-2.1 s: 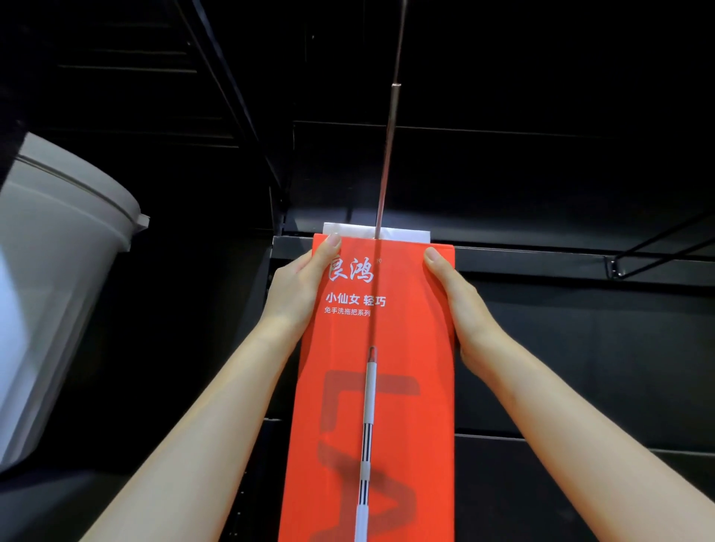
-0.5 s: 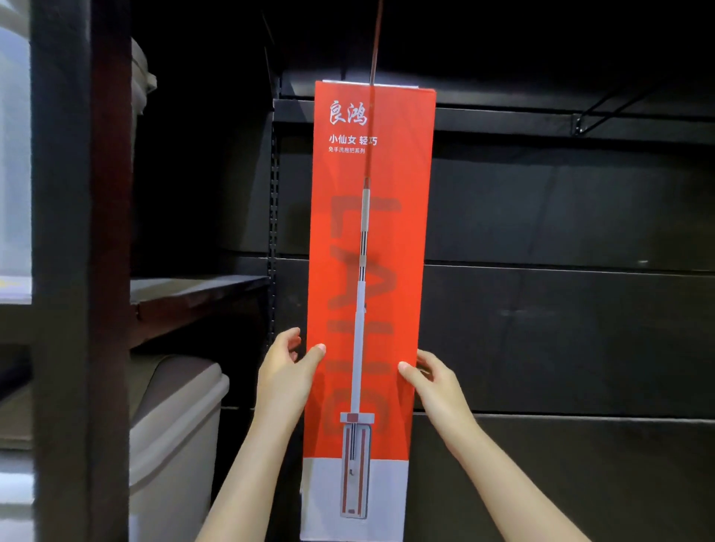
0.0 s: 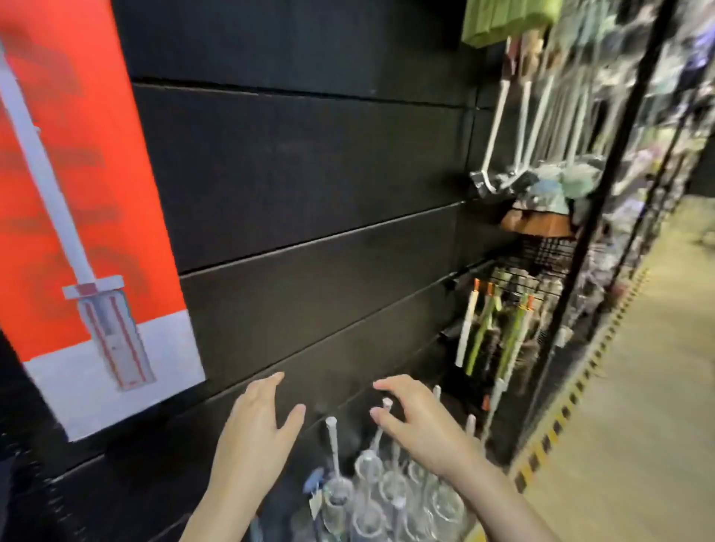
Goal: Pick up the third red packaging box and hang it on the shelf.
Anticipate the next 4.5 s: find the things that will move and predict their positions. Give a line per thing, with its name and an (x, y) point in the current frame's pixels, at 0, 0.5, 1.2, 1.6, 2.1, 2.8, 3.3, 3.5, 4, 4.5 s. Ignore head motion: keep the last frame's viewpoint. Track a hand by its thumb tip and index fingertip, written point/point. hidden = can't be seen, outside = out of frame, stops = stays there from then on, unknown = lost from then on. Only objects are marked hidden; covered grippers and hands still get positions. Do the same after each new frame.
left hand: (300, 401)/(281, 368) outside outside outside outside outside unknown
right hand: (371, 403)/(370, 379) outside unknown

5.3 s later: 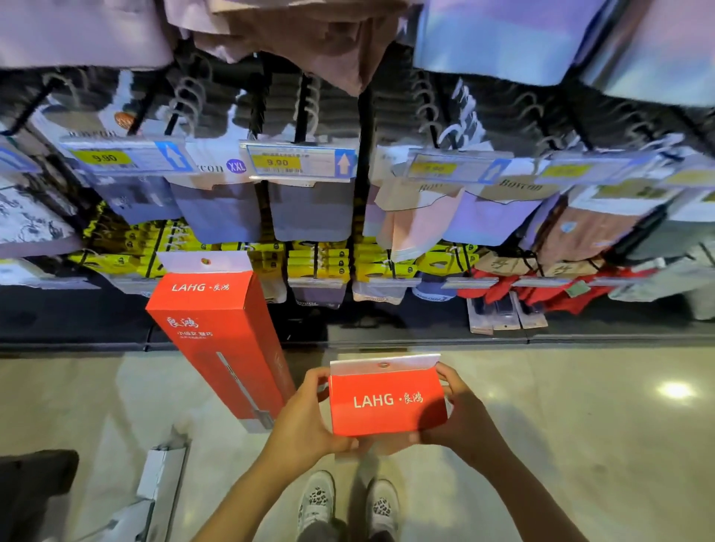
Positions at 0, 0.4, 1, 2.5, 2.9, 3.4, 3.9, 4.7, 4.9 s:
red mop packaging box: (385, 408) (396, 424) (516, 502) hidden hidden hidden hidden hidden hidden
left hand: (364, 448)/(342, 374) outside/(372, 398) unknown
right hand: (405, 437)/(415, 375) outside/(507, 416) unknown

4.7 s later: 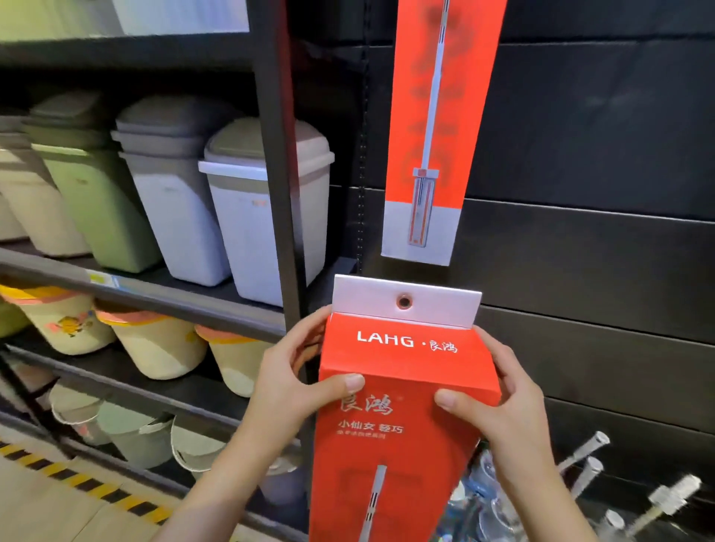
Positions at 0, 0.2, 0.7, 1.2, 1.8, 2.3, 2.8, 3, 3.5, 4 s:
red mop packaging box: (397, 441) (410, 360) (419, 237) (438, 114) outside outside outside outside outside outside
left hand: (362, 382)/(343, 308) (387, 305)/(363, 246) (393, 188)/(382, 146) (397, 32)/(406, 9) outside outside outside outside outside outside
right hand: (435, 411)/(461, 329) (450, 321)/(474, 261) (461, 199)/(495, 160) (499, 34)/(520, 4) outside outside outside outside outside outside

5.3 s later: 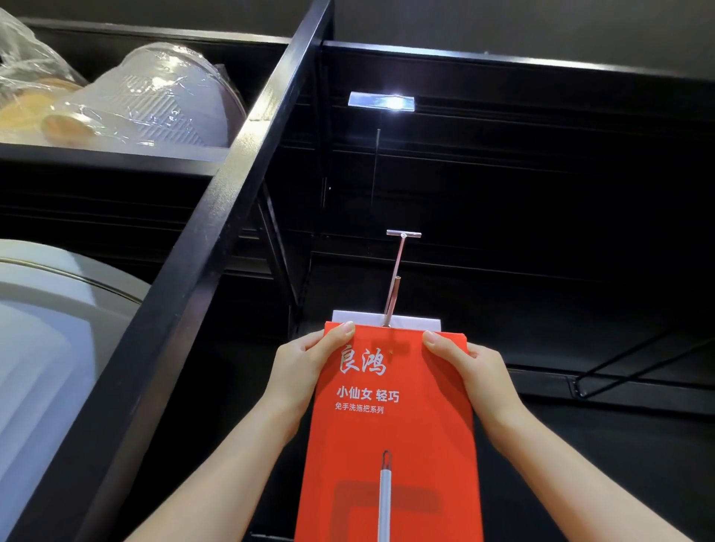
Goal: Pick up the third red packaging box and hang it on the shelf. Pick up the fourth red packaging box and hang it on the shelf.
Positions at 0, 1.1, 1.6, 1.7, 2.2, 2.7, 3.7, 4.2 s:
red mop packaging box: (391, 458) (381, 450) (381, 466) (382, 470) (382, 487) outside hidden hidden

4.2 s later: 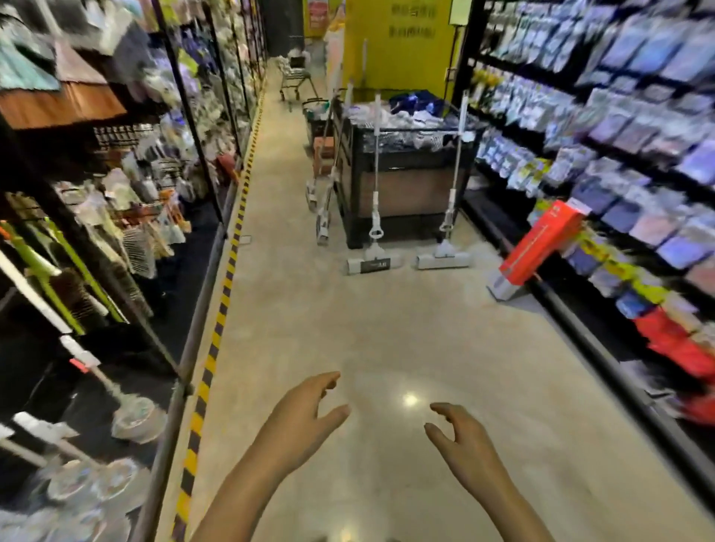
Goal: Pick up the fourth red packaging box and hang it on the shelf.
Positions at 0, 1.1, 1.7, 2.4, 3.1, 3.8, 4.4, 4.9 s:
red mop packaging box: (538, 249) (538, 249) (538, 249) (538, 249) (540, 248) (537, 258) (529, 261) (530, 258)
left hand: (350, 402)/(340, 367) (483, 195)/(483, 191) (495, 160)/(494, 159) (552, 155)/(551, 157) (562, 188)/(562, 190) (557, 203)/(567, 199) (545, 205)/(555, 203) (552, 194)/(566, 194)
right hand: (425, 424)/(427, 404) (521, 230)/(522, 227) (541, 178)/(541, 178) (572, 181)/(573, 183) (568, 206)/(574, 212) (566, 207)/(580, 209) (552, 211)/(570, 214) (558, 205)/(574, 206)

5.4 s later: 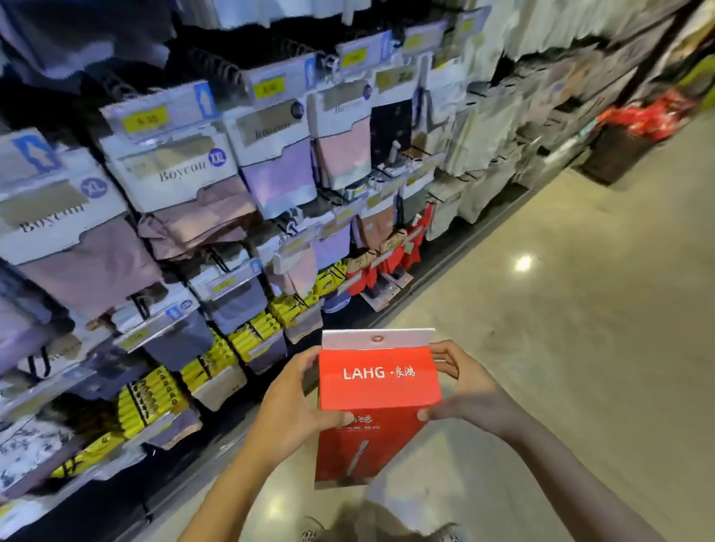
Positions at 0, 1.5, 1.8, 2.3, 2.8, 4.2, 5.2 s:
red mop packaging box: (372, 411) outside outside outside outside hidden hidden
left hand: (352, 419)/(331, 352) outside outside outside outside unknown
right hand: (422, 420)/(419, 357) outside outside outside outside unknown

